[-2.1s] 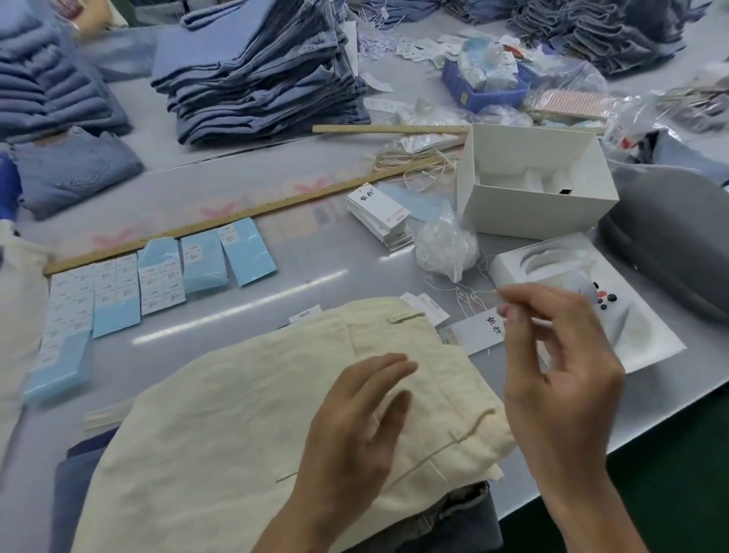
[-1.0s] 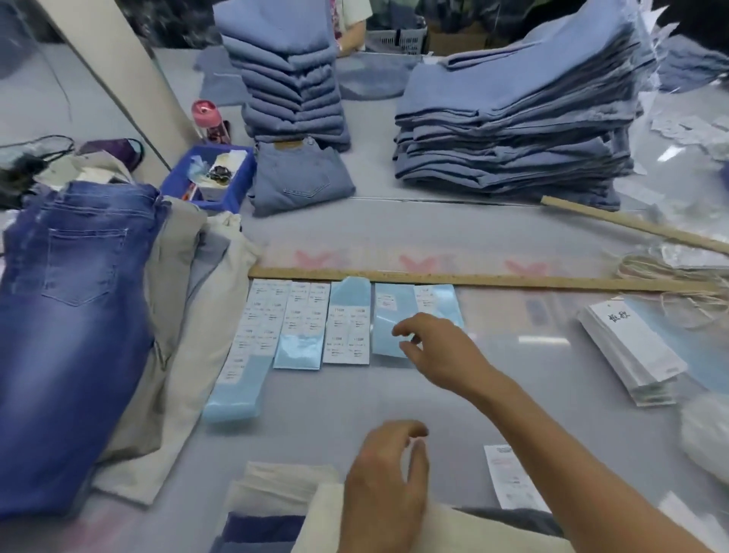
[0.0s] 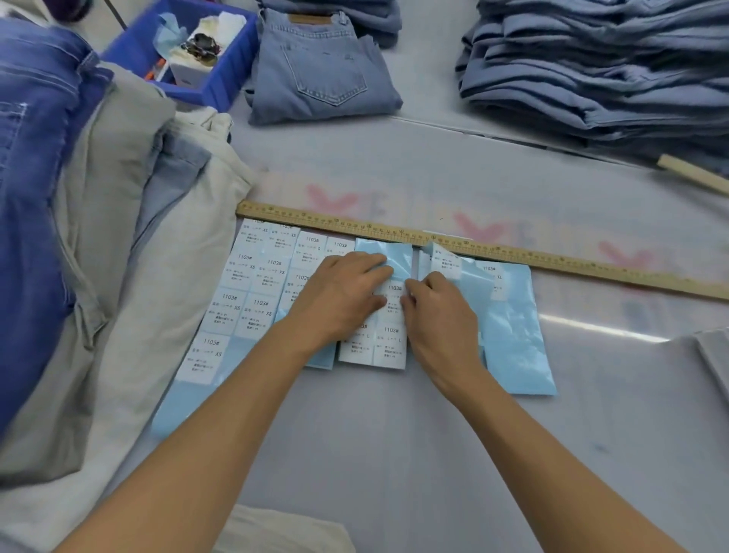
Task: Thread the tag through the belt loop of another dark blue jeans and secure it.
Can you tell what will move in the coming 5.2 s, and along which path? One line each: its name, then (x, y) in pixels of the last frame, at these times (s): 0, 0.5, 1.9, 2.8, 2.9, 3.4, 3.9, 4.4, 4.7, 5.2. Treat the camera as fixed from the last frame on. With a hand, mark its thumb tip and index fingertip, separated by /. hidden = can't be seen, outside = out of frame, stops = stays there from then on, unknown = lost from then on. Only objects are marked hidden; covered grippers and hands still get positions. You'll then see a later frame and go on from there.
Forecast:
small white size sticker: (393, 298) (393, 298) (387, 301) (380, 304) (380, 304) (375, 293) (325, 378) (515, 443) outside outside
left hand: (384, 294)/(389, 262) (378, 299)/(386, 264) (379, 288)/(378, 281) (366, 294)/(367, 295) (367, 292)/(368, 295) (356, 291)/(355, 297) (286, 377)/(289, 376) (481, 440)/(500, 436) outside outside
right hand: (410, 291)/(413, 295) (406, 293)/(412, 281) (389, 284)/(388, 297) (377, 291)/(376, 296) (377, 292)/(375, 295) (404, 280)/(401, 279) (413, 274)/(416, 241) (558, 446)/(566, 454) outside unknown

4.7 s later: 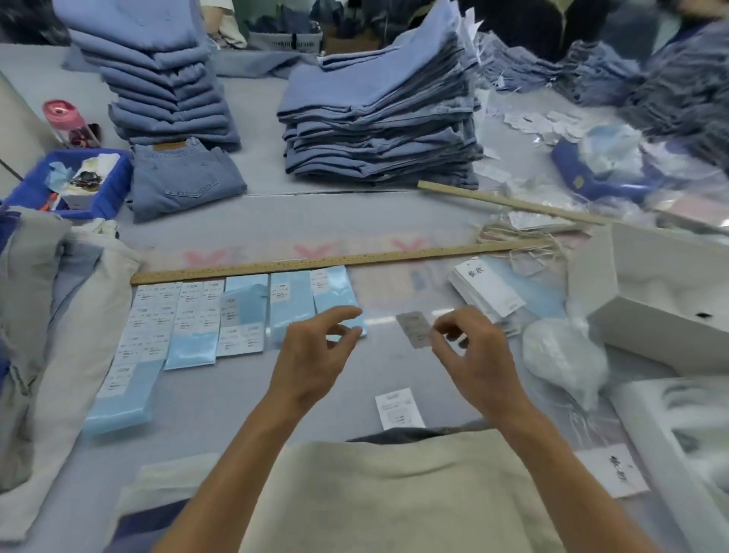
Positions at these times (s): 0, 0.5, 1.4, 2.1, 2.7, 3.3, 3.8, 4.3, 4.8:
white branded hang tag: (612, 470) (612, 470) (634, 490) (628, 456) outside outside (700, 453) (623, 417) (619, 413)
white branded hang tag: hidden hidden hidden outside outside outside outside (661, 525) (613, 491)
small white size sticker: (415, 328) outside outside outside outside outside (691, 462) (620, 421) (615, 418)
left hand: (360, 332)/(360, 309) (593, 441)/(598, 439) (623, 456)/(612, 458) (603, 435)/(603, 434) (722, 468)/outside outside (696, 477)/(682, 445) (609, 402)/(615, 403) (606, 400)/(613, 399)
right hand: (433, 334)/(436, 334) outside outside outside outside outside outside (651, 540)/(629, 516) (637, 513)/(626, 505)

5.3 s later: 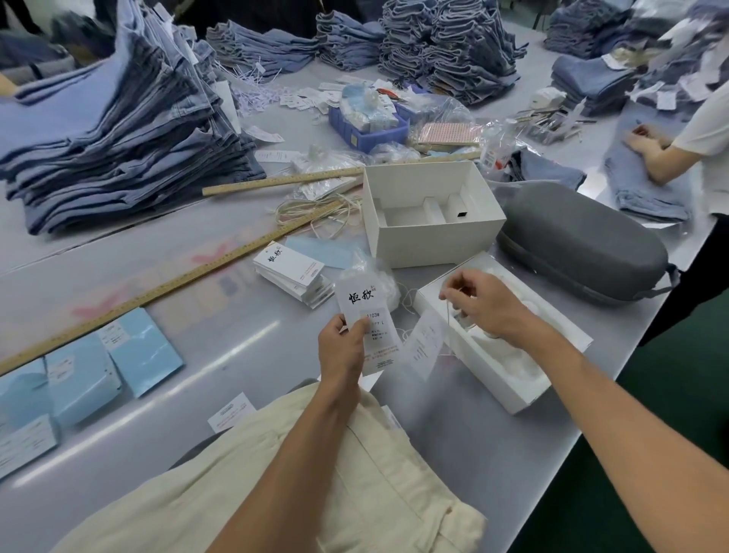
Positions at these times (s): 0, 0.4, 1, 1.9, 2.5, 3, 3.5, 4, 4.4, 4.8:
white branded hang tag: (369, 322) (373, 322) (340, 438) (316, 478) (313, 472) (357, 422) (359, 393) hidden hidden hidden
white branded hang tag: (423, 344) (431, 416) stops
small white size sticker: (375, 326) (379, 329) (345, 446) (312, 476) (311, 473) hidden hidden hidden hidden hidden
thin white tag string: (448, 314) (447, 344) (229, 531) outside outside (373, 439) hidden hidden outside outside
left hand: (364, 321)/(366, 316) (361, 312)/(371, 316) (314, 399)/(305, 389) (244, 449)/(286, 401) (263, 406)/(273, 408) (364, 332)/(369, 321) (341, 382)/(336, 381) (332, 386)/(336, 392) (330, 400)/(336, 398) (328, 394)/(327, 398)
right hand: (446, 292)/(447, 294) (439, 326)/(437, 320) (323, 375)/(322, 378) (290, 406)/(292, 415) (289, 409)/(282, 398) (383, 342)/(381, 322) (371, 380)/(370, 386) (341, 404)/(344, 410) (334, 398)/(332, 405) (340, 400)/(340, 405)

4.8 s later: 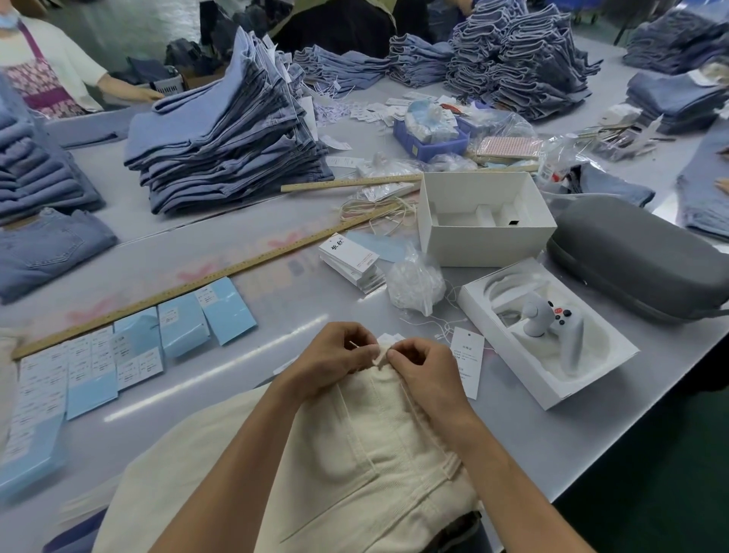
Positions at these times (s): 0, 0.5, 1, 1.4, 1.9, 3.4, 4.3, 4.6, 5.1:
white branded hang tag: hidden (409, 344) (420, 349) (425, 335) (388, 371) (399, 395) (399, 389) (394, 387) (406, 406)
thin white tag string: (370, 349) (354, 324) (365, 332) (365, 321) (362, 325) (391, 363) (394, 367) (394, 367) hidden
left hand: (377, 350)/(376, 353) (314, 300)/(316, 303) (325, 308)/(328, 307) (337, 297)/(341, 296) (340, 286)/(342, 283) (383, 361)/(376, 342) (396, 358)/(381, 343) (392, 356)/(381, 343) (228, 430)/(212, 407)
right hand: (387, 354)/(387, 356) (395, 366)/(402, 327) (422, 328)/(417, 327) (408, 302)/(396, 306) (391, 364)/(387, 359) (398, 357)/(390, 361) (396, 359)/(390, 365) (392, 359)/(384, 355) (239, 395)/(227, 361)

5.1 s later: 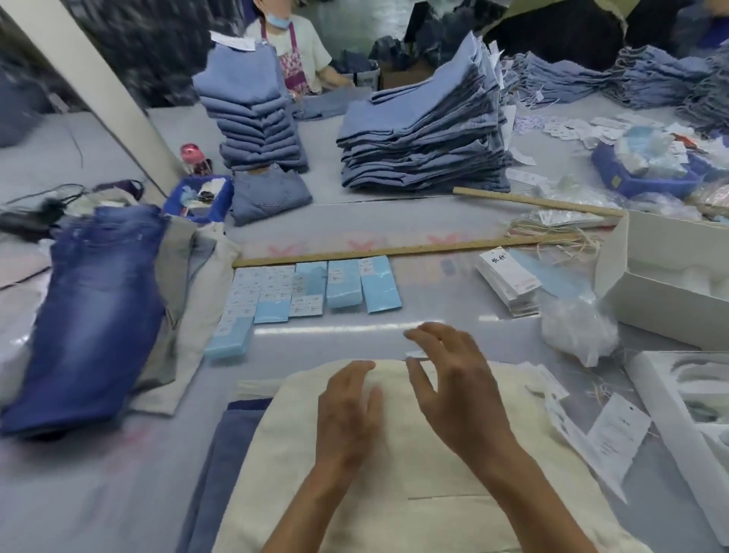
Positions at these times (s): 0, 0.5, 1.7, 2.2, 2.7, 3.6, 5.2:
dark blue jeans: (91, 317) (91, 317) (104, 177) (384, 336) (424, 468) (409, 458) (357, 457)
left hand: (377, 385)/(369, 361) (156, 381)/(137, 373) (86, 132)/(80, 110) (189, 292)/(204, 289) (253, 439)/(246, 415) (554, 423)/(591, 410) (584, 476)/(595, 431)
right hand: (412, 362)/(410, 329) (212, 357)/(207, 326) (152, 361)/(148, 374) unknown

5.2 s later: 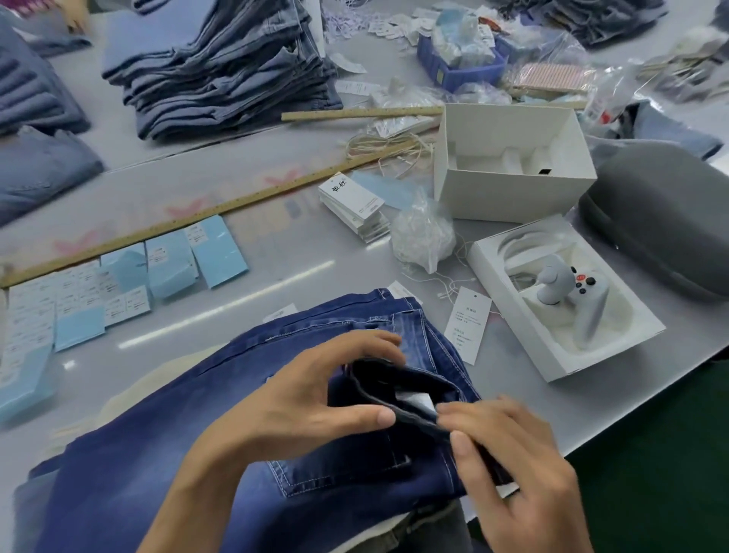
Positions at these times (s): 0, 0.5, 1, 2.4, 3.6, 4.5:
dark blue jeans: (251, 439) (267, 430) stops
small white size sticker: (158, 255) (158, 255) (158, 255) (158, 255) (158, 256) (389, 214)
left hand: (393, 410)/(402, 356) (367, 360)/(376, 339) (236, 304)/(252, 294) (179, 302)/(170, 288) (179, 303)/(170, 284) (186, 282)/(191, 259)
right hand: (456, 432)/(441, 429) (363, 340)/(370, 311) (224, 255)/(220, 268) (166, 273)/(166, 261) (161, 254)/(158, 255) (412, 226)/(393, 217)

